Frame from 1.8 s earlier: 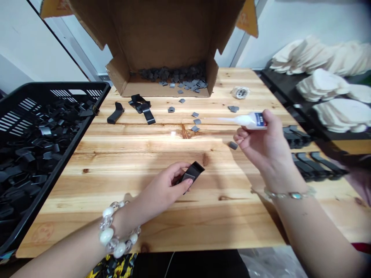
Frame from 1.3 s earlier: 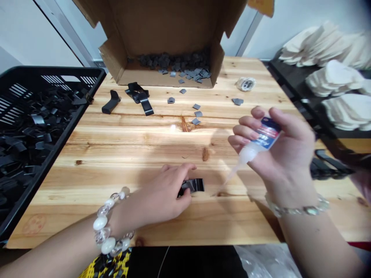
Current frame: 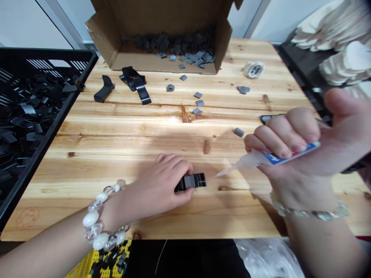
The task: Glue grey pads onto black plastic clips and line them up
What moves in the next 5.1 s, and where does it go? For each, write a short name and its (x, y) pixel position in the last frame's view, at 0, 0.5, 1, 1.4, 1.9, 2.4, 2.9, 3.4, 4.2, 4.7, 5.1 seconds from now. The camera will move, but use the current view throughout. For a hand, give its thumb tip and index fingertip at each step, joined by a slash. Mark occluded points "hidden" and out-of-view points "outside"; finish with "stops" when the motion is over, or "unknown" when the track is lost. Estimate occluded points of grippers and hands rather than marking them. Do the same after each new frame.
white glue bottle: (275, 155) (271, 157) (270, 157) (269, 157) (270, 158) (279, 158) (281, 160) (283, 162) (277, 158) (272, 158) (275, 153)
right hand: (349, 91)/(313, 144) (363, 87)/(311, 146) (341, 94)/(306, 144) (339, 93)/(305, 145) (330, 99)/(306, 146) (344, 88)/(318, 146) (354, 87)/(318, 151) (368, 87)/(323, 151) (334, 89)/(312, 143) (329, 100)/(309, 147) (323, 92)/(308, 137)

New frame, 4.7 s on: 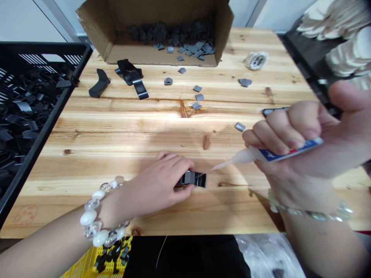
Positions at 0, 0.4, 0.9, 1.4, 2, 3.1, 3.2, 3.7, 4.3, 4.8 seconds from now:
white glue bottle: (276, 151) (279, 146) (254, 100) (244, 96) (216, 115) stops
black plastic clip: (191, 179) (191, 180) (188, 179) (189, 165) (175, 147) (183, 159) (184, 159) (183, 161) (183, 167) (182, 164)
small grey pad: hidden hidden hidden hidden hidden (186, 147) (186, 147) (183, 150) (187, 154) (186, 148)
left hand: (192, 185)/(193, 176) (192, 185)/(193, 176) (195, 183)/(185, 175) (190, 164)/(184, 169) (178, 146)/(184, 144) (188, 165)/(196, 149) (189, 165)/(196, 149) (189, 167)/(196, 149) (189, 174)/(198, 154) (188, 169)/(196, 157)
right hand: (346, 83)/(316, 139) (336, 76)/(315, 129) (263, 102)/(275, 89) (249, 101)/(247, 96) (209, 124)/(216, 115) (201, 145)/(199, 146) (200, 146)/(198, 147) (199, 148)/(196, 150) (197, 152)/(192, 153) (196, 145)/(191, 146)

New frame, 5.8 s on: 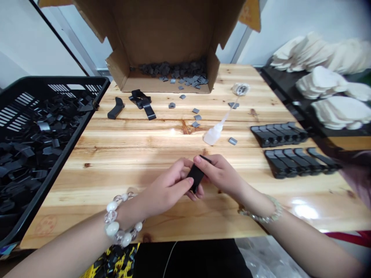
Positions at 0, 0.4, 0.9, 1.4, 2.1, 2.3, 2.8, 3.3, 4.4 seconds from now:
black plastic clip: (197, 174) (255, 135) (297, 199) stops
black plastic clip: (150, 112) (150, 112) (150, 112) (150, 112) (146, 112) (150, 120) (189, 164) (186, 160) (176, 154)
small grey pad: (195, 110) (195, 110) (195, 110) (195, 110) (195, 110) (195, 110) (195, 110) (195, 110) (190, 158)
left hand: (196, 177)/(200, 172) (193, 170)/(192, 158) (194, 171)/(194, 161) (191, 169)/(192, 162) (161, 148)/(161, 137) (159, 147)/(158, 134) (187, 167)/(184, 168) (184, 162)/(182, 165) (184, 159)/(182, 156)
right hand: (192, 161)/(197, 184) (253, 131)/(238, 142) (290, 191)/(297, 186) (288, 176)/(289, 177) (144, 119)/(144, 113) (151, 123)/(150, 125) (219, 165)/(222, 169) (195, 112)/(199, 113) (192, 161)/(188, 157)

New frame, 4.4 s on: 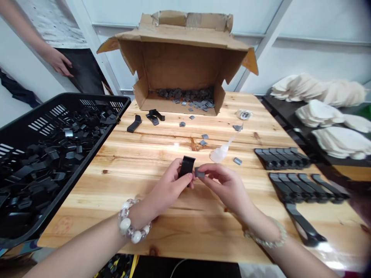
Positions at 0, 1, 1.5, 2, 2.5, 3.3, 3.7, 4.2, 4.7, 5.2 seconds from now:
white glue bottle: (219, 153) (219, 153) (219, 153) (219, 153) (219, 153) (219, 153) (219, 153) (219, 153) (231, 147) (239, 146)
black plastic clip: (187, 168) (187, 169) (187, 169) (185, 168) (185, 168) (188, 170) (188, 170) (188, 171) (191, 175) (200, 189)
small grey pad: (199, 173) (198, 176) (200, 176) (197, 173) (198, 174) (250, 151) (203, 182) (199, 185) stops
left hand: (196, 173)/(194, 170) (198, 174)/(194, 171) (199, 177)/(193, 173) (194, 173)/(192, 170) (196, 175)/(190, 169) (193, 173)/(193, 173) (193, 172)/(193, 169) (190, 171)/(193, 169) (191, 177)/(194, 162) (198, 190)/(206, 183)
right hand: (202, 176)/(199, 172) (200, 179)/(195, 173) (199, 176)/(202, 175) (202, 177)/(198, 176) (202, 176)/(201, 170) (250, 154)/(255, 150) (204, 180)/(205, 183) (217, 168)/(228, 175) (222, 153)/(226, 149) (235, 147)/(235, 147)

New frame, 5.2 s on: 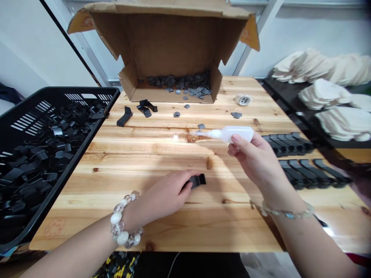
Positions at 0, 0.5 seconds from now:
white glue bottle: (237, 134) (249, 135)
black plastic clip: (196, 181) (186, 175)
left hand: (193, 184)/(202, 175) (187, 175)/(191, 167)
right hand: (232, 136)/(232, 135) (245, 132)/(247, 139)

